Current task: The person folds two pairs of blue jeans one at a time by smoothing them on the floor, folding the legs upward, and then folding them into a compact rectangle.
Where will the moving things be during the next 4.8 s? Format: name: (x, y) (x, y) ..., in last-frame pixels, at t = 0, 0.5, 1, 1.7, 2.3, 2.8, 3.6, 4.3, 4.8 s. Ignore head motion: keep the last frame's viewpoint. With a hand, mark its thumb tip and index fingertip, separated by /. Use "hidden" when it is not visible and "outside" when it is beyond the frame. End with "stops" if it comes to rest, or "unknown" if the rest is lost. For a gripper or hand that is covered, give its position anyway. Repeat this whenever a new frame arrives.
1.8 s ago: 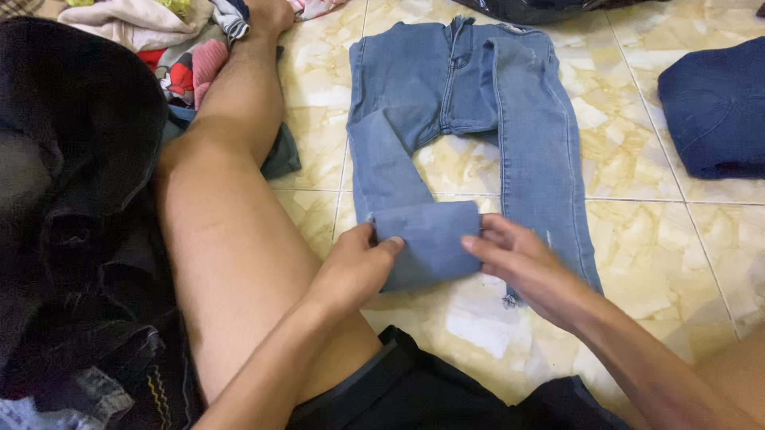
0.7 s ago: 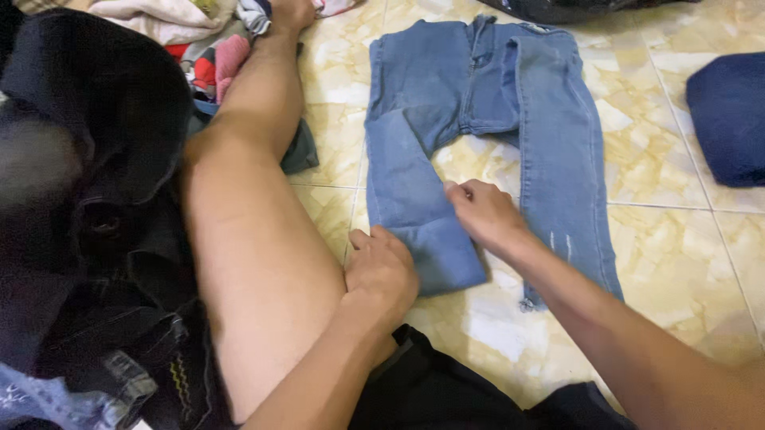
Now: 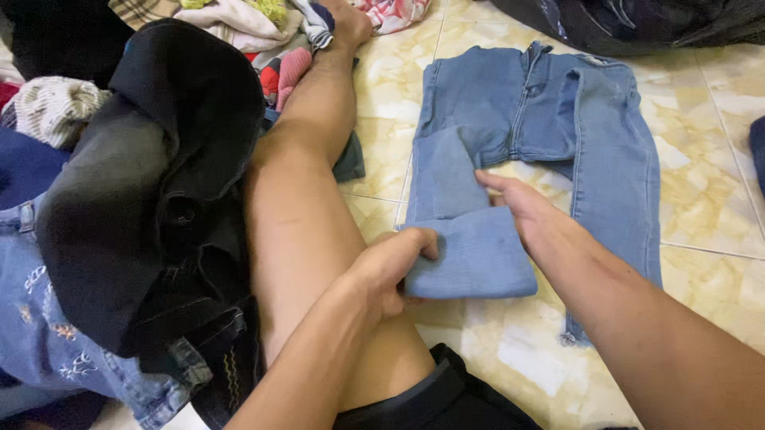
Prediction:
light blue jeans: (532, 146) (524, 171) (523, 170) (520, 169) (524, 158) (518, 158) (521, 157) (531, 161) (537, 158)
left hand: (440, 260)/(422, 249) (465, 283)/(447, 278) (449, 265)/(457, 263) (437, 251)/(424, 263) (442, 249)/(438, 227) (443, 242)/(417, 243) (459, 271)/(451, 227) (551, 318)/(595, 295) (577, 322)/(568, 321)
right hand: (468, 182)/(465, 196) (513, 219)/(543, 190) (494, 323)/(477, 265) (495, 321)/(484, 266) (515, 226)/(519, 240) (494, 225)/(517, 217) (456, 251)/(490, 206) (620, 381)/(611, 314) (655, 320)/(649, 332)

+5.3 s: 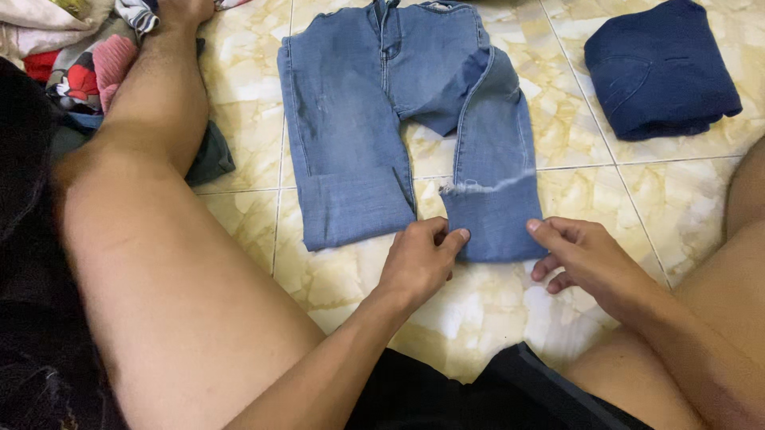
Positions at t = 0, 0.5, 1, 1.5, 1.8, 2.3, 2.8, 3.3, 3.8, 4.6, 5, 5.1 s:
left hand: (465, 236)/(442, 260) (467, 237)/(458, 247) (464, 241)/(446, 238) (468, 254)/(459, 243) (501, 273)/(484, 229) (485, 287)/(480, 240) (466, 277)/(484, 237) (485, 248)/(478, 252) (485, 245)/(472, 225) (488, 248)/(470, 223) (495, 258)/(495, 219) (499, 262)/(511, 218)
right hand: (531, 231)/(526, 248) (532, 245)/(533, 273) (483, 275)/(501, 215) (485, 271)/(494, 226) (488, 276)/(494, 227) (478, 279)/(493, 227) (514, 258)/(505, 245) (525, 256)/(525, 240) (529, 244)/(534, 240) (517, 240)/(536, 195) (501, 265)/(513, 221) (504, 269)/(512, 220)

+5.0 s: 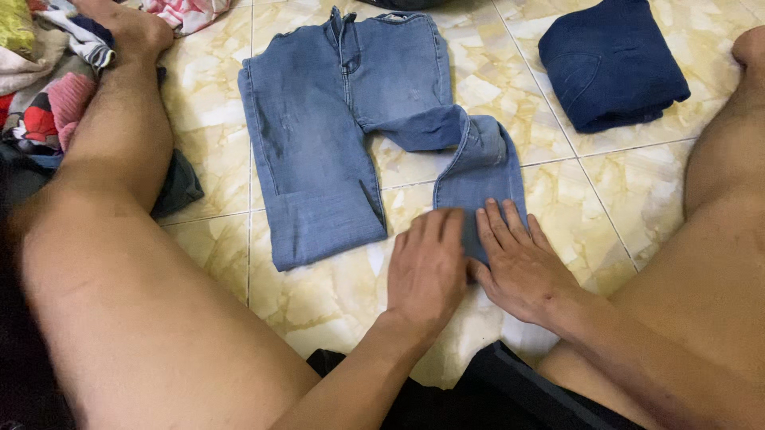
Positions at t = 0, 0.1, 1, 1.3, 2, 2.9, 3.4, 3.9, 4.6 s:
light blue jeans: (365, 127) (366, 127) (367, 129) (364, 131) (375, 153) (368, 153) (366, 153) (367, 154) (362, 138)
left hand: (464, 261)/(461, 223) (468, 264)/(477, 221) (472, 316)/(473, 237) (444, 282)/(470, 247) (454, 285)/(446, 301) (462, 295)/(467, 250) (483, 356)/(464, 260) (454, 340)/(456, 289) (427, 226)/(408, 229)
right hand: (472, 267)/(481, 222) (477, 271)/(481, 221) (512, 283)/(500, 235) (528, 252)/(519, 266) (509, 261)/(509, 261) (466, 301)/(465, 240) (486, 341)/(488, 243) (510, 306)/(483, 257) (479, 209)/(489, 203)

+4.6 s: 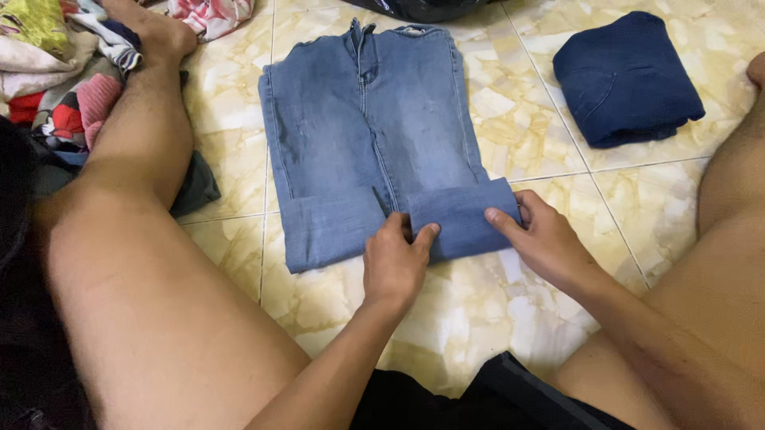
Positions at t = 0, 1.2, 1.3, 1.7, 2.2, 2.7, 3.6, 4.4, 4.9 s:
light blue jeans: (378, 146) (377, 143) (376, 144) (373, 147) (381, 163) (380, 164) (374, 150) (375, 147) (367, 151)
left hand: (439, 233)/(419, 236) (470, 285)/(440, 231) (456, 315)/(441, 247) (354, 282)/(360, 225) (403, 299)/(370, 233) (408, 293)/(439, 237) (424, 202)/(410, 220) (413, 202)/(387, 199) (313, 273)/(323, 244)
right hand: (490, 218)/(500, 213) (450, 234)/(451, 198) (451, 233)/(452, 198) (449, 232)/(450, 201) (471, 266)/(468, 220) (516, 294)/(475, 232) (491, 183)/(500, 184) (426, 203)/(441, 172) (370, 337)/(351, 260)

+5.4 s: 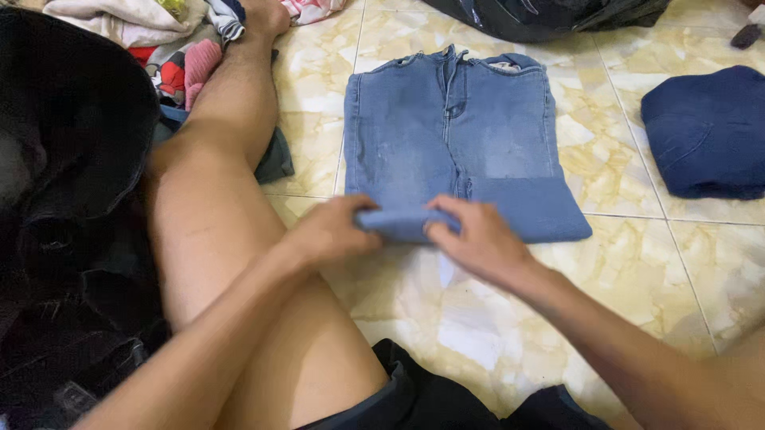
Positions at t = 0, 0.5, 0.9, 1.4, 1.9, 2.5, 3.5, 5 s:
light blue jeans: (454, 149) (454, 158) (453, 161) (454, 159) (475, 174) (487, 181) (469, 198) (470, 218)
left hand: (382, 246)/(381, 219) (382, 205)/(353, 214) (378, 218)/(336, 214) (384, 221)/(334, 223) (418, 183)/(403, 157) (521, 306)/(510, 226) (487, 321)/(482, 244) (380, 190)/(337, 187)
right hand: (423, 244)/(414, 225) (427, 194)/(446, 189) (392, 231)/(413, 199) (495, 182)/(507, 157) (506, 260)/(516, 251) (516, 230)/(479, 247) (545, 158)/(539, 170) (525, 173)/(551, 164)

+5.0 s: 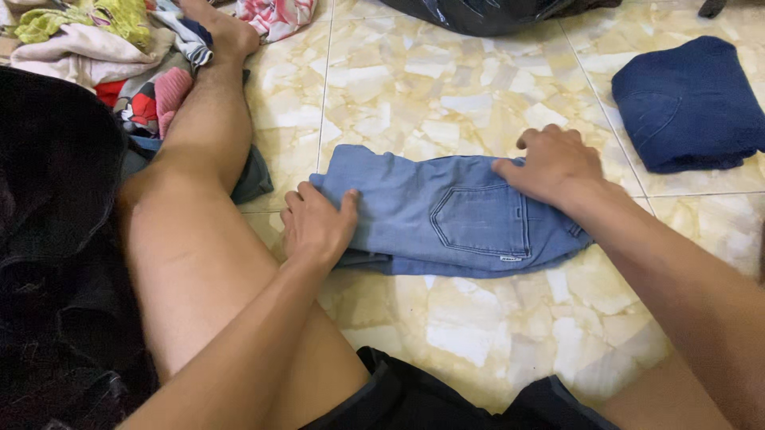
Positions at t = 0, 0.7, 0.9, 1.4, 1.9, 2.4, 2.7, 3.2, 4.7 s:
light blue jeans: (448, 215) (474, 218) (470, 221) (446, 217) (445, 221) (445, 214) (461, 211) (478, 212) (471, 218)
left hand: (356, 198)/(315, 199) (344, 204)/(314, 205) (346, 205)/(321, 199) (316, 184)/(315, 203) (314, 206)/(302, 221) (331, 212)/(306, 218) (363, 212)/(333, 223) (413, 197)/(375, 176) (425, 243)/(386, 251)
right hand: (496, 165)/(523, 153) (617, 175)/(602, 169) (616, 177)/(597, 197) (578, 212)/(570, 220) (557, 216)/(591, 231) (547, 209)/(600, 190) (402, 227)/(420, 184) (425, 198)/(417, 193) (422, 218)/(441, 205)

